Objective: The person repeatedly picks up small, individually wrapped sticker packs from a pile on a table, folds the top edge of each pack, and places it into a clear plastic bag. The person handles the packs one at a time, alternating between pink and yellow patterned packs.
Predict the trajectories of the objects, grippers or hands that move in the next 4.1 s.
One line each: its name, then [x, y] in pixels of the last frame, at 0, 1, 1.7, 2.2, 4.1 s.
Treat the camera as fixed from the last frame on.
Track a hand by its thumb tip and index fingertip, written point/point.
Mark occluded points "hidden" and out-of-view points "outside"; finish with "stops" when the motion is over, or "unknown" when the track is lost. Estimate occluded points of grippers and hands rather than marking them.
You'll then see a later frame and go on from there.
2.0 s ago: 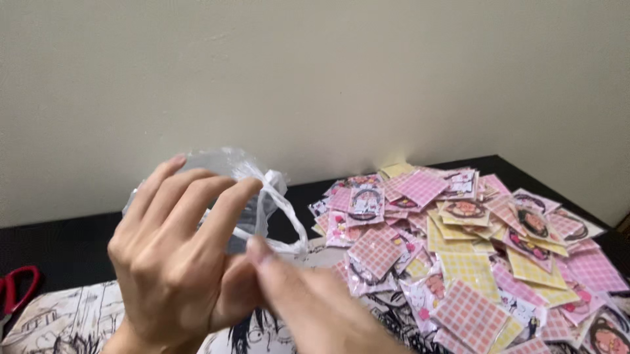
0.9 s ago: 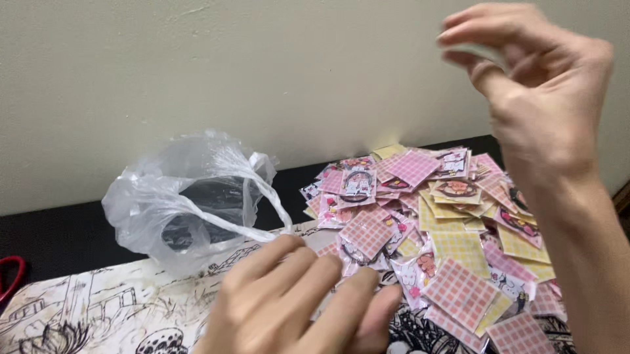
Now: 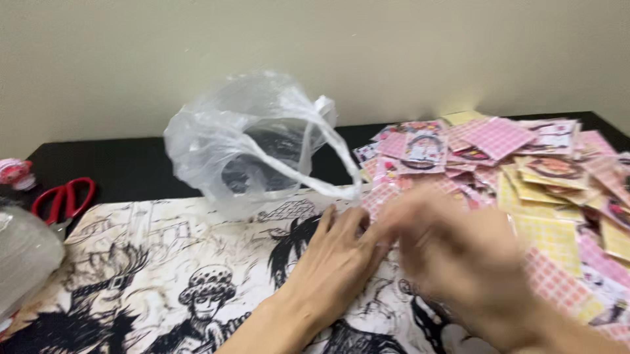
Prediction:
pink checkered pack: [422, 213] [422, 213] [422, 213] [337, 217] [297, 211]
left hand: [382, 251]/[379, 223] [353, 280]/[336, 218] [355, 238]/[353, 213] [366, 244]/[337, 221] [341, 218]/[343, 202]
right hand: [395, 225]/[382, 228] [394, 219]/[387, 262] [379, 227]/[377, 195] [378, 228]/[378, 198] outside

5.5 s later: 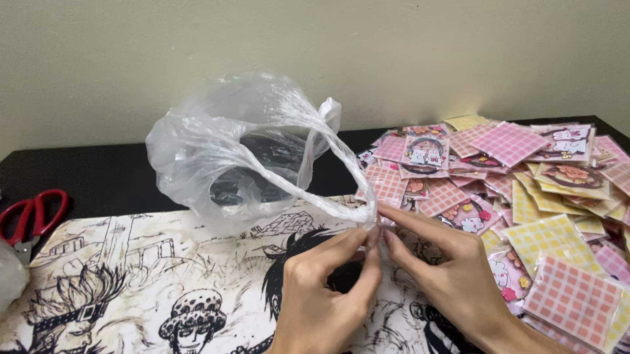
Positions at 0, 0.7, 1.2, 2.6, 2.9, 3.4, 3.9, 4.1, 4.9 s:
pink checkered pack: [374, 234] [379, 237] [378, 230] [364, 227] [372, 228] [387, 238] [389, 244] [382, 260] [360, 272]
pink hair tie: hidden hidden hidden [453, 221] [422, 249] [422, 275] [424, 281] [420, 289] hidden
left hand: [374, 253]/[372, 229] [381, 258]/[380, 225] [368, 250]/[369, 231] [341, 228]/[321, 206] [347, 231]/[327, 201] [361, 248]/[338, 192] [355, 233]/[349, 208] [360, 233]/[370, 232] [374, 245]/[387, 243]
right hand: [389, 244]/[382, 208] [395, 240]/[388, 208] [398, 236]/[394, 203] [474, 194]/[453, 200] [423, 203]/[397, 213] [407, 214]/[388, 239] [404, 221]/[382, 236] [397, 232]/[381, 245] [382, 262]/[373, 273]

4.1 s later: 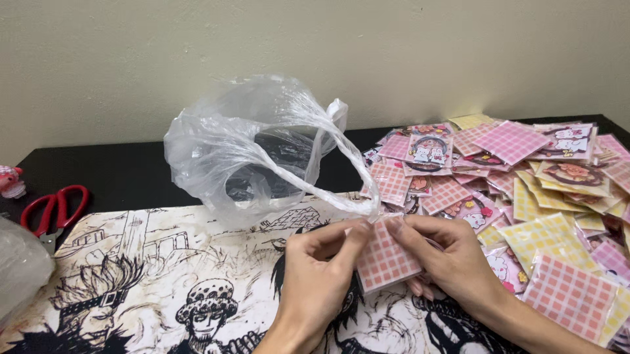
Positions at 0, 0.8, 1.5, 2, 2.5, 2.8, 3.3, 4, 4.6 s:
pink checkered pack: [386, 256] [365, 266] [381, 244] [373, 240] [356, 231] [368, 229] [421, 242] [370, 217] [256, 144]
pink hair tie: [422, 283] hidden hidden hidden [367, 228] [368, 221] [420, 239] hidden hidden
clear plastic bag: [250, 150] [250, 150] [250, 150] [250, 150] [250, 150] [250, 150] [250, 150] [264, 177] [247, 171]
left hand: [365, 229]/[374, 228] [378, 240]/[390, 238] [407, 262]/[393, 236] [382, 252]/[379, 227] [349, 218]/[345, 190] [348, 215]/[330, 175] [323, 211]/[326, 201] [310, 216]/[342, 222] [308, 213]/[339, 213]
right hand: [400, 229]/[384, 242] [385, 257]/[377, 268] [377, 278]/[380, 204] [368, 276]/[371, 205] [405, 213]/[382, 213] [421, 200]/[391, 214] [466, 201]/[443, 210] [402, 175]/[397, 173] [308, 131]/[314, 138]

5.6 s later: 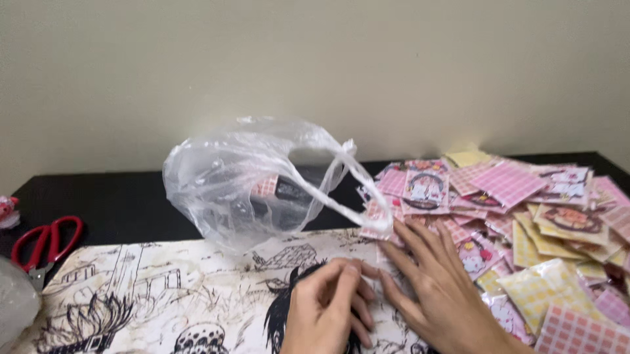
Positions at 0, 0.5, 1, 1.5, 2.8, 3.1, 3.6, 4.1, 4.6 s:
pink checkered pack: [382, 218] [354, 253] [361, 265] [355, 273] [364, 268] [374, 274] [380, 277] [362, 257] [383, 270]
left hand: [355, 266]/[376, 276] [354, 262]/[360, 240] [361, 265]/[365, 248] [366, 261]/[376, 258] [374, 277]/[379, 279] [395, 305]/[390, 295] [398, 309]/[390, 294] [359, 262]/[365, 256] [398, 299]/[386, 274]
right hand: [384, 282]/[387, 241] [375, 336]/[355, 291] [390, 314]/[372, 277] [388, 307]/[377, 271] [394, 294]/[383, 253] [396, 296]/[389, 252] [402, 282]/[394, 254] [404, 279]/[393, 253] [405, 289]/[396, 263]

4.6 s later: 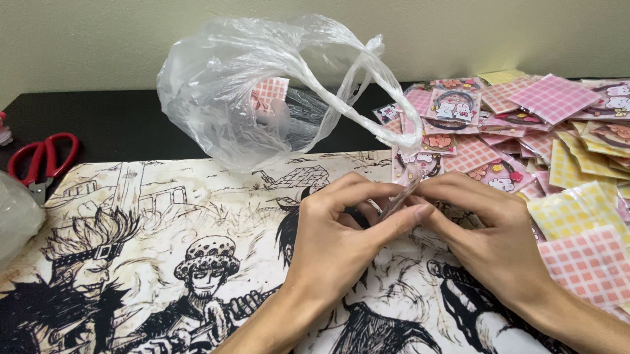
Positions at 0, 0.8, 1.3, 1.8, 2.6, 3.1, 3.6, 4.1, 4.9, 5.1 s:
pink checkered pack: [402, 195] [405, 189] [391, 189] [380, 176] [388, 181] [394, 176] [398, 181] [377, 175] [390, 188] [394, 189]
black hair tie: hidden hidden hidden hidden hidden hidden hidden [438, 171] [442, 179] [446, 182]
left hand: [419, 216]/[407, 194] [403, 198]/[398, 187] [382, 187]/[385, 180] [367, 176]/[366, 171] [381, 186]/[384, 179] [374, 179]/[379, 170] [375, 183]/[380, 174] [355, 172]/[349, 155] [374, 183]/[359, 144] [377, 189]/[391, 166]
right hand: [424, 214]/[416, 188] [426, 204]/[419, 189] [433, 197]/[420, 184] [444, 186]/[450, 161] [426, 194]/[414, 168] [435, 184]/[422, 155] [423, 208]/[411, 193] [473, 169]/[456, 168] [462, 173]/[436, 169] [459, 172]/[435, 171]

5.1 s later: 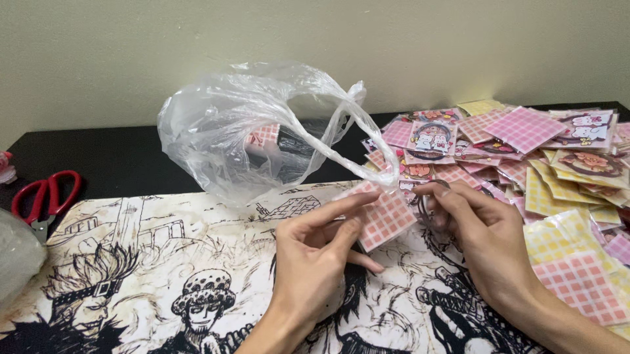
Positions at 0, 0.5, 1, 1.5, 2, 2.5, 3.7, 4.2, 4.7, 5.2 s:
pink checkered pack: [378, 214] [390, 232] [388, 233] [390, 233] [391, 232] [384, 227] [370, 243] [367, 241] [359, 233] [355, 220]
black hair tie: [430, 204] [419, 196] [416, 200] [416, 206] [417, 208] [417, 212] hidden [384, 241] [388, 241] [376, 228]
left hand: [362, 214]/[375, 191] [382, 233]/[387, 215] [381, 235]/[349, 176] [384, 237]/[355, 179] [386, 235]/[365, 179] [381, 232]/[357, 178] [361, 211]/[371, 205] [368, 214]/[381, 206] [374, 225]/[357, 190] [358, 221]/[335, 175]
right hand: [441, 194]/[419, 192] [424, 210]/[404, 201] [419, 215]/[405, 217] [414, 219]/[404, 220] [413, 217]/[404, 223] [408, 222]/[404, 230] [410, 229]/[396, 237] [387, 276]/[377, 251] [388, 264]/[380, 237] [399, 230]/[378, 210]

